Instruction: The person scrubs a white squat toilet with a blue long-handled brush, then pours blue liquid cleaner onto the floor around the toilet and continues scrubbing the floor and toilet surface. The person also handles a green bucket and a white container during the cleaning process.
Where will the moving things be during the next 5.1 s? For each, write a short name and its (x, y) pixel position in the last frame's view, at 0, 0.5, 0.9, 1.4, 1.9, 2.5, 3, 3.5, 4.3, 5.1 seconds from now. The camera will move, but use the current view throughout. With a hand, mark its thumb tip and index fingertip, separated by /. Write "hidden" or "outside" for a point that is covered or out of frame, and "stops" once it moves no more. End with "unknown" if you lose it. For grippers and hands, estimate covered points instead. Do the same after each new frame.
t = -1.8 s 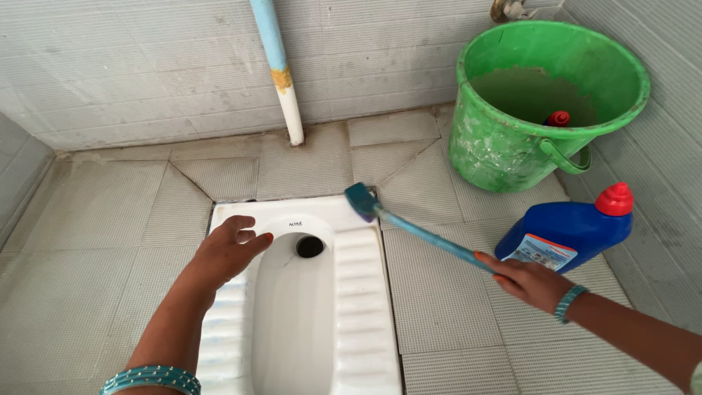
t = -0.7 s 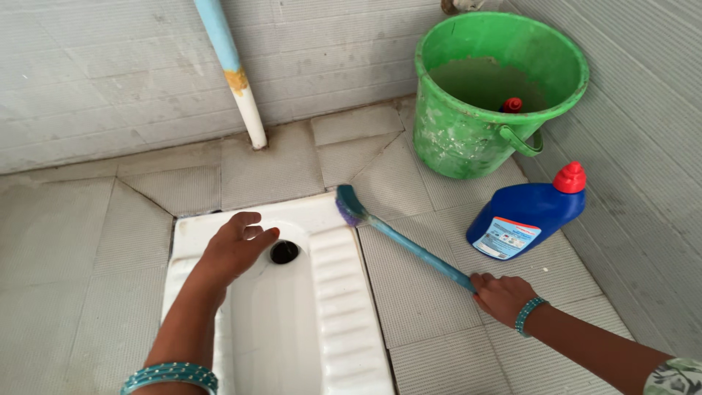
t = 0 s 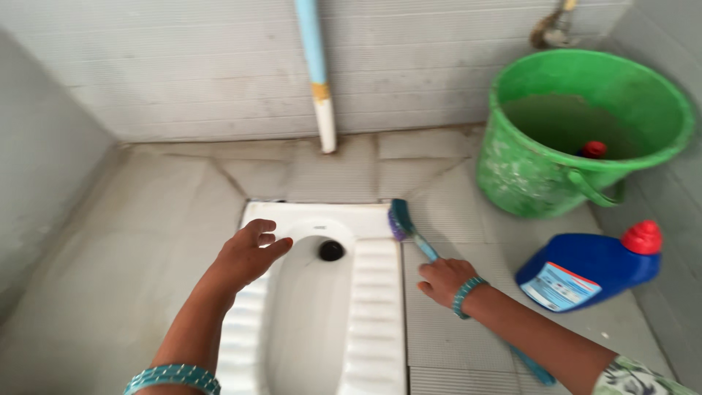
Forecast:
blue long-handled scrub brush: (455, 284) (408, 297) stops
left hand: (288, 242)/(271, 228) (142, 318)/(116, 301) outside outside unknown
right hand: (421, 286)/(433, 285) (210, 286)/(222, 289) outside outside unknown

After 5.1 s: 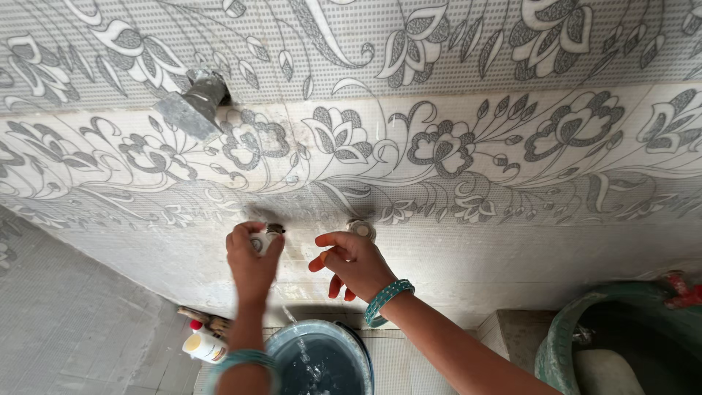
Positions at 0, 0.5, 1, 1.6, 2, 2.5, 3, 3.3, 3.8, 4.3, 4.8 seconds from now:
left hand: (283, 236)/(260, 225) (277, 243)/(267, 236) (273, 244)/(260, 231) (331, 256)/(273, 248) (618, 316)/(567, 273) outside outside outside unknown
right hand: (325, 256)/(317, 243) (327, 260)/(319, 247) (324, 260)/(317, 248) (419, 270)/(407, 251) (675, 339)/(656, 309) outside outside outside unknown

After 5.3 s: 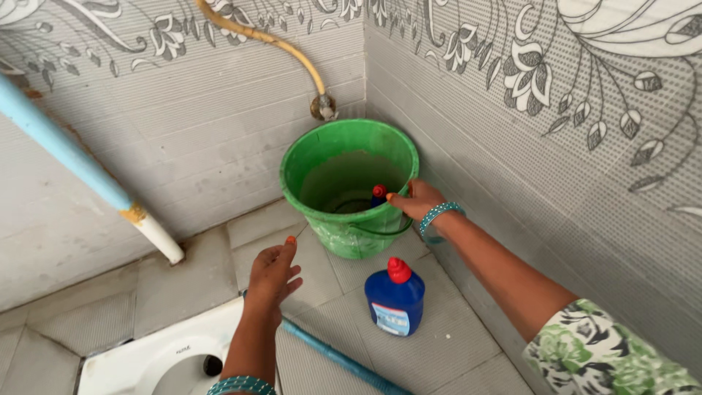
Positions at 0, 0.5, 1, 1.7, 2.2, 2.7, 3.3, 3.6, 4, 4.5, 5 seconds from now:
green plastic bucket: (350, 187) (352, 182) (343, 170) (62, 271) outside outside outside outside hidden hidden hidden
large blue cleaner bottle: (395, 301) (395, 301) (395, 301) (395, 301) (395, 301) (395, 301) (395, 301) (395, 301) (395, 301) (395, 301) (409, 295)
slim blue bottle with red top: (378, 197) (378, 197) (375, 191) (136, 275) outside outside outside outside hidden hidden hidden
left hand: (293, 239)/(286, 252) (319, 202)/(317, 227) (324, 211)/(325, 215) (48, 328)/(66, 329) outside outside outside outside (227, 319)/(224, 307) (400, 275)/(390, 243) (400, 295)/(394, 256)
right hand: (391, 200)/(403, 192) (393, 182)/(403, 203) (391, 194)/(392, 198) (159, 256)/(177, 260) outside outside outside outside/(44, 380) (282, 291)/(280, 242) (415, 315)/(440, 247) (397, 302)/(411, 254)

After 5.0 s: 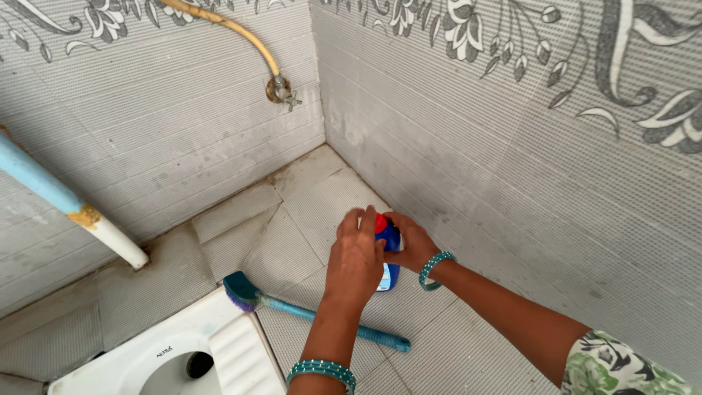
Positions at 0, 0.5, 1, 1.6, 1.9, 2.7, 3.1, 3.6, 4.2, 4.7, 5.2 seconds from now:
large blue cleaner bottle: (386, 250) (375, 257) (352, 260) (338, 261) (336, 260) (330, 246) (318, 257) (305, 242) (337, 210) (379, 196) (382, 195)
red bottle cap: (378, 223) (366, 241) (333, 246) (308, 250) (307, 248) hidden hidden hidden (257, 269) (225, 247) (219, 260)
left hand: (380, 245)/(370, 210) (364, 246)/(361, 235) (335, 247)/(335, 229) (323, 245)/(312, 238) (322, 248)/(308, 238) (309, 262)/(288, 250) (317, 274)/(298, 260) (304, 254)/(292, 255) (253, 231)/(253, 247) (213, 235)/(220, 231) (209, 251)/(215, 245)
right hand: (376, 258)/(383, 211) (364, 281)/(367, 233) (345, 283)/(341, 237) (338, 286)/(328, 241) (337, 286)/(328, 240) (324, 249)/(333, 196) (300, 242)/(306, 191) (324, 293)/(328, 236) (343, 240)/(358, 212) (378, 214)/(397, 193) (378, 208)/(394, 185)

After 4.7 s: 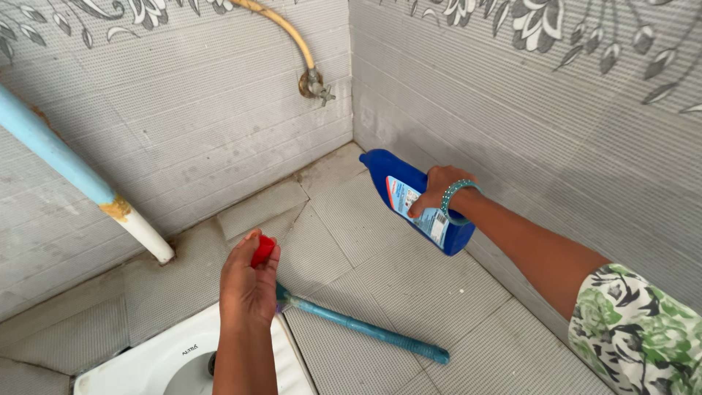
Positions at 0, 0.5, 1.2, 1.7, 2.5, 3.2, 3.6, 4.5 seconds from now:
large blue cleaner bottle: (418, 202) (419, 200) (393, 192) (341, 199) (375, 174) (333, 209) (352, 229) (430, 226)
red bottle cap: (262, 249) (255, 262) (254, 245) (237, 247) (240, 248) (228, 262) (224, 270) (234, 265)
left hand: (251, 236)/(257, 232) (245, 252)/(249, 246) (252, 243)/(253, 235) (234, 247)/(232, 241) (237, 246)/(236, 240) (224, 261)/(223, 256) (219, 269)/(220, 263) (233, 262)/(232, 254)
right hand: (418, 221)/(436, 199) (417, 215)/(433, 191) (391, 207)/(403, 178) (343, 216)/(351, 185) (369, 188)/(385, 161) (333, 223)/(344, 193) (357, 246)/(363, 214) (427, 243)/(442, 215)

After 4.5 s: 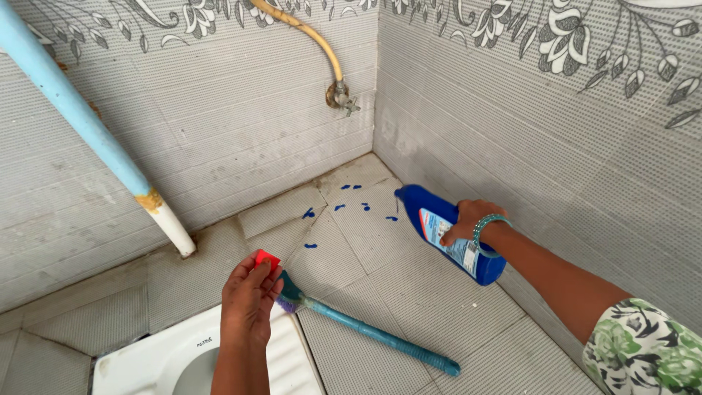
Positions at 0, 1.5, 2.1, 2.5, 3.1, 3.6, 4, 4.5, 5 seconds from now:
large blue cleaner bottle: (451, 234) (365, 242) (330, 281) (329, 287) (329, 288) (329, 287) (328, 284) (324, 287) (320, 292)
red bottle cap: (265, 261) (244, 250) (242, 240) (241, 250) (245, 254) (247, 250) (247, 249) (244, 252) (235, 261)
left hand: (265, 258)/(263, 251) (240, 254)/(240, 242) (242, 242)/(241, 224) (243, 249)/(243, 233) (250, 253)/(244, 228) (250, 253)/(224, 216) (253, 253)/(227, 215) (248, 247)/(213, 233) (242, 250)/(213, 232)
right hand: (448, 250)/(462, 224) (372, 278)/(375, 235) (353, 317)/(343, 271) (351, 321)/(340, 277) (348, 324)/(337, 278) (347, 321)/(337, 277) (346, 320)/(336, 275) (343, 321)/(333, 277) (341, 327)/(329, 282)

